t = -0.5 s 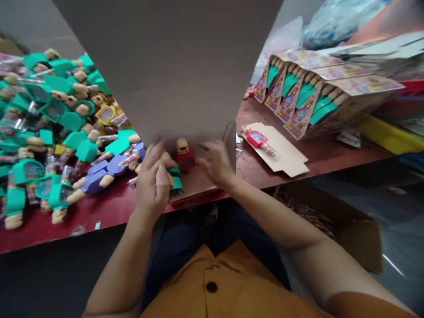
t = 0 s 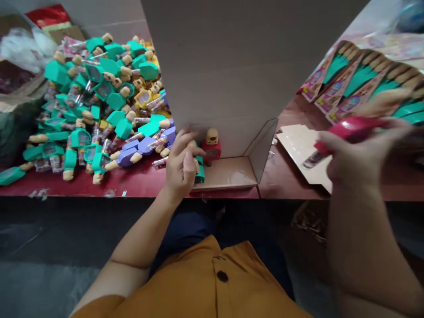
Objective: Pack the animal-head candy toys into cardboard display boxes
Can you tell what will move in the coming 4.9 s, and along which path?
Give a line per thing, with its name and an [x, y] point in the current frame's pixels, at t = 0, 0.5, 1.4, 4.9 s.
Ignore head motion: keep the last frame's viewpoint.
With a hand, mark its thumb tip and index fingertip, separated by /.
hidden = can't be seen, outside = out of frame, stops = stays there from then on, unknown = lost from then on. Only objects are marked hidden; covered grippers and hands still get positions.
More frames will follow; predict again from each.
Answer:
red animal-head candy toy: [348, 133] [288, 142] [218, 154] [213, 152]
left hand: [187, 154]/[203, 156] [188, 156]/[204, 158] [162, 146]/[159, 139] [205, 200]/[195, 188]

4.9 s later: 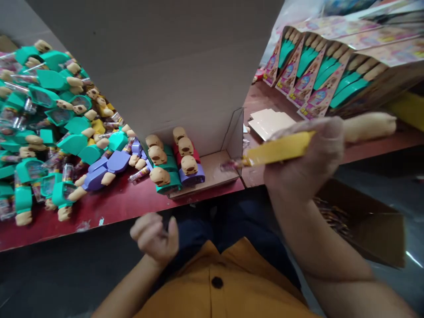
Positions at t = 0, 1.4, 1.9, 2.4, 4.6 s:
yellow animal-head candy toy: [282, 148] [207, 139] stops
yellow animal-head candy toy: hidden hidden [49, 185] [313, 171] [210, 148]

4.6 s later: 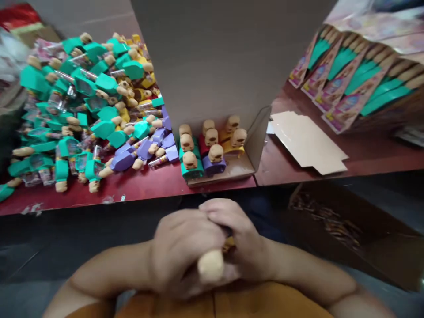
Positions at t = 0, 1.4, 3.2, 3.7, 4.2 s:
cardboard display box: [215, 79] [206, 33] [183, 158] hidden hidden
yellow animal-head candy toy: [219, 252] [231, 156] hidden hidden hidden
bunch of red candy toys: hidden hidden [251, 47] [256, 43] [240, 69]
right hand: [212, 277]/[221, 218] [232, 167]/[251, 146] unknown

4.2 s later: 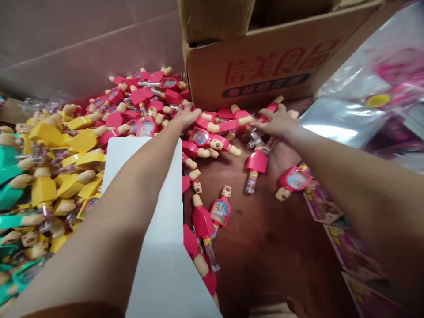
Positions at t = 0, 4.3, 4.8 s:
bunch of red candy toys: [229, 128] outside outside
right hand: [248, 125]/[258, 114] outside outside

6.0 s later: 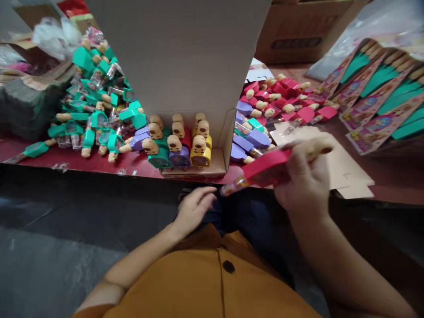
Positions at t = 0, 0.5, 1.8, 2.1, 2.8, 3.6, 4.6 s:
cardboard display box: [182, 79] [190, 85] [164, 32] [177, 37] [182, 75] [186, 90] [174, 52]
red animal-head candy toy: [268, 167] [223, 135] [218, 124] [222, 126] stops
left hand: [209, 196]/[211, 196] [164, 166]/[162, 165] [161, 167]/[162, 163] [162, 167]/[162, 163] [162, 167]/[164, 165] [163, 168]/[167, 170] [202, 206]/[217, 201]
right hand: [289, 151]/[286, 151] [218, 134]/[224, 121] [222, 110]/[215, 115] [267, 106]/[258, 102] unknown

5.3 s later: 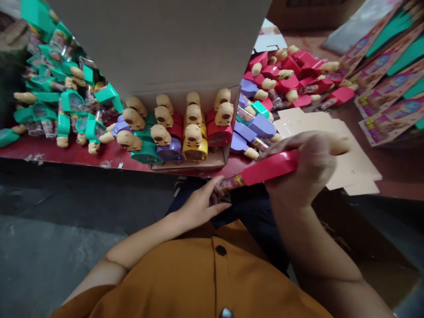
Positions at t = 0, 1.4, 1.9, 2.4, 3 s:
cardboard display box: [172, 66] [172, 66] [167, 27] [181, 185] [193, 140]
red animal-head candy toy: [272, 167] [213, 143] [221, 144] hidden hidden
left hand: [226, 202]/[225, 180] [184, 165]/[194, 179] outside [82, 135]/[109, 151] [157, 169]/[147, 171]
right hand: [309, 130]/[292, 148] [215, 135]/[223, 136] [224, 153]/[241, 135] [346, 218]/[243, 180] [215, 163]/[236, 163]

